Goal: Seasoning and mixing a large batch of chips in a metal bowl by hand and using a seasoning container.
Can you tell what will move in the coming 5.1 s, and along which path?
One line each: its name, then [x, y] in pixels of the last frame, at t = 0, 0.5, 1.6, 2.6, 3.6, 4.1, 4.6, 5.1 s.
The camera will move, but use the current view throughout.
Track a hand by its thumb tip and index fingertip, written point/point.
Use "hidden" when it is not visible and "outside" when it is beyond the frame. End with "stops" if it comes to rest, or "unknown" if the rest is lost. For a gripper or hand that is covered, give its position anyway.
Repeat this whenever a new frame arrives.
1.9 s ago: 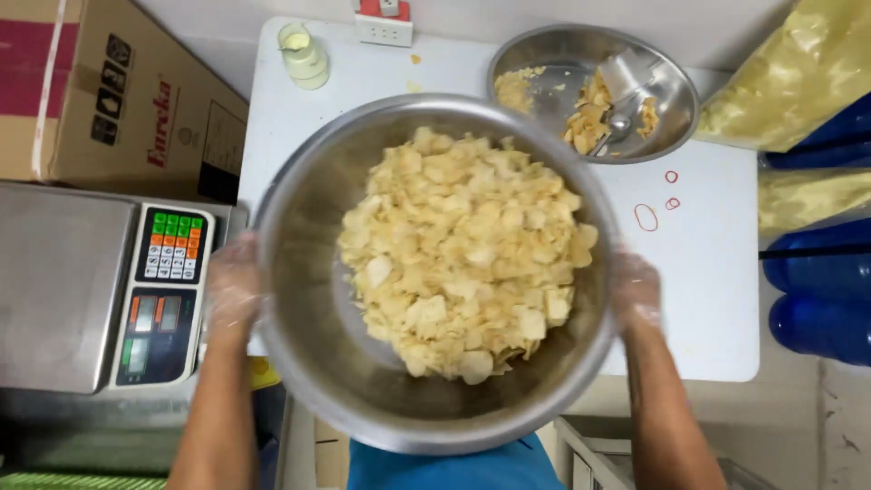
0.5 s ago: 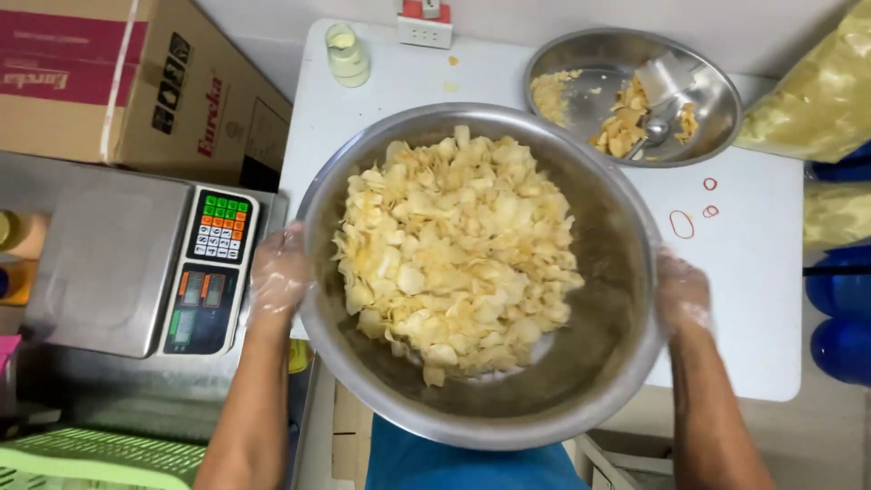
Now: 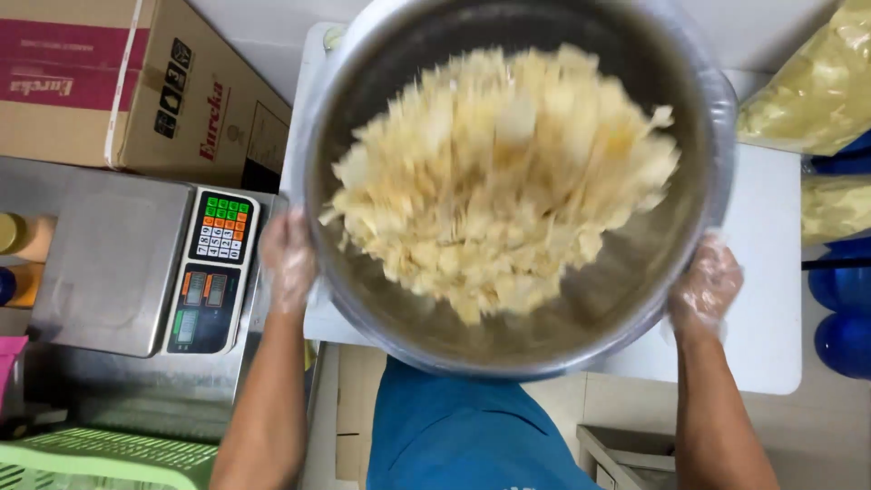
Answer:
large steel mixing bowl: [514, 166] [456, 260] [516, 240] [494, 218] [527, 160] [469, 245] [494, 137] [510, 240]
pile of pale yellow chips: [497, 180] [473, 244] [500, 246] [477, 239] [507, 159] [480, 233] [480, 138] [495, 245]
left hand: [294, 214]/[304, 232] [282, 226]/[295, 238] [325, 196]/[331, 201] [312, 168]/[322, 183] [293, 228]/[297, 256] [295, 203]/[311, 228] [244, 221]/[265, 240] [321, 178]/[323, 194]
right hand: [708, 255]/[696, 266] [645, 263]/[636, 268] [693, 244]/[681, 260] [694, 258]/[685, 261] [724, 257]/[709, 286] [651, 273]/[641, 274] [717, 261]/[710, 249] [672, 261]/[665, 261]

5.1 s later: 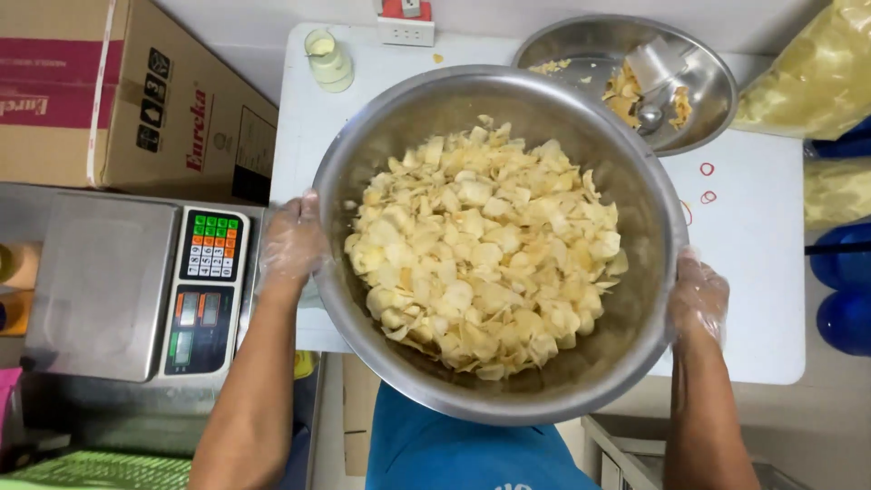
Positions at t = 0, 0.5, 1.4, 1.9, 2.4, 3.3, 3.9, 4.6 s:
large steel mixing bowl: [499, 245] [482, 257] [453, 241] [489, 151] [469, 222] [467, 215] stops
pile of pale yellow chips: [485, 250] [465, 236] [448, 232] [475, 149] [461, 239] [454, 222] [457, 226] [437, 216]
left hand: [300, 195]/[305, 210] [276, 222]/[278, 250] [267, 226]/[276, 242] [245, 280]/[261, 282] [306, 214]/[312, 229] [320, 236]/[321, 245] stops
right hand: [666, 255]/[659, 255] [682, 209]/[673, 228] [660, 247]/[639, 268] [716, 258]/[709, 257] [624, 245]/[614, 264] [502, 231]/[505, 191] [573, 211]/[567, 241] [461, 203]/[470, 205]

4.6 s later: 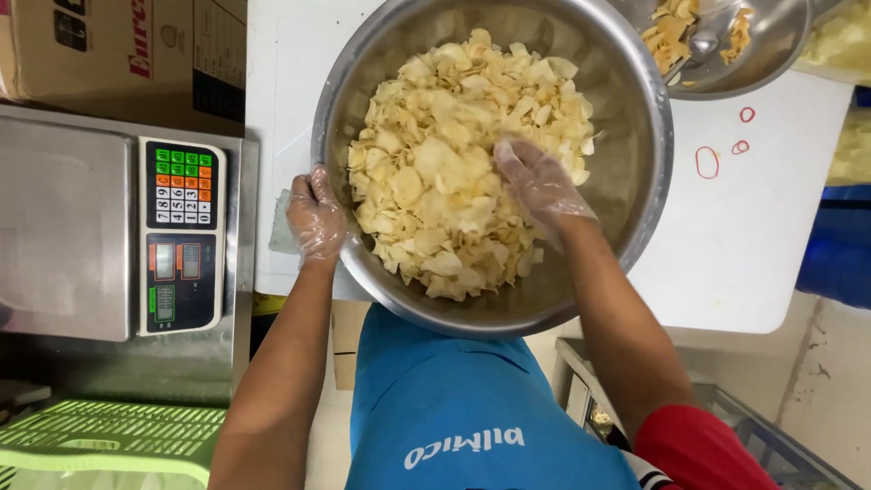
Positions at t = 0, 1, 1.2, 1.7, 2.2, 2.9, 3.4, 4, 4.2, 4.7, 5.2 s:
pile of pale yellow chips: [465, 163] [475, 159] [479, 162] [483, 164] [484, 166] [489, 151] [501, 141] [482, 147] [480, 144] [488, 138] [485, 139]
left hand: [319, 174]/[322, 188] [398, 170]/[367, 142] [406, 175]/[382, 161] [399, 167]/[369, 172] [395, 166]/[392, 188] [429, 145]/[419, 152] [475, 126]/[467, 100] [384, 107]/[375, 134] [395, 109]/[384, 130] [429, 148]/[410, 148] [405, 97]/[385, 114]
right hand: [500, 152]/[502, 150] [554, 194]/[553, 219] [546, 212]/[542, 231] [558, 190]/[560, 224] [541, 193]/[541, 220] [554, 172]/[549, 175] [569, 134]/[563, 122] [597, 119]/[592, 144] [603, 96]/[597, 121] [571, 163]/[575, 173] [582, 113]/[588, 121]

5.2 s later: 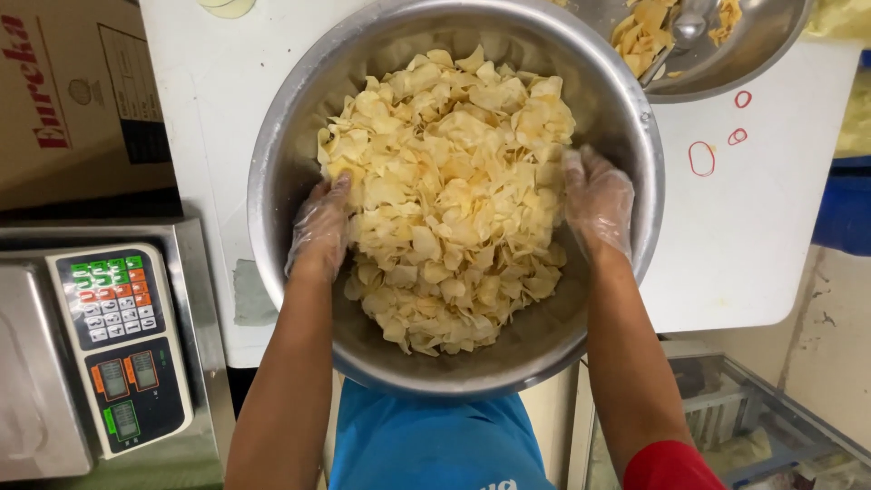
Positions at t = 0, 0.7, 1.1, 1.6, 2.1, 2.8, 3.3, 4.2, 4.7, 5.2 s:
pile of pale yellow chips: [446, 199] [450, 201] [446, 206] [465, 280] [453, 217] [446, 214] [448, 214] [445, 203] [442, 254] [438, 209]
left hand: [346, 169]/[330, 179] [344, 142]/[342, 147] [393, 172]/[378, 163] [475, 317]/[474, 252] [361, 241]/[342, 230] [344, 245]/[356, 256] [375, 246]/[350, 247] [366, 272]/[366, 274] [409, 293]/[405, 238] [359, 279]/[371, 261]
right hand: [554, 159]/[562, 159] [544, 113]/[531, 132] [498, 151]/[480, 141] [544, 270]/[540, 220] [554, 197]/[566, 184] [508, 224]/[526, 241] [512, 264]/[526, 255] [510, 230]/[496, 230] [501, 244]/[492, 208] [508, 254]/[539, 269]

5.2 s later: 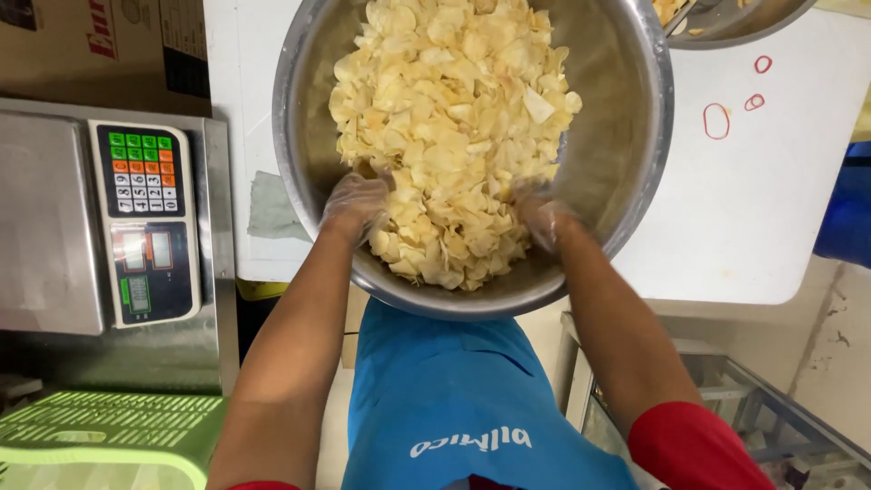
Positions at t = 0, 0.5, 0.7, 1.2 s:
left hand: [369, 197]/[382, 186] [397, 177]/[389, 193] [395, 178]/[395, 196] [409, 130]/[411, 138]
right hand: [515, 178]/[545, 207] [513, 175]/[525, 203] [515, 178]/[508, 196] [534, 104]/[545, 124]

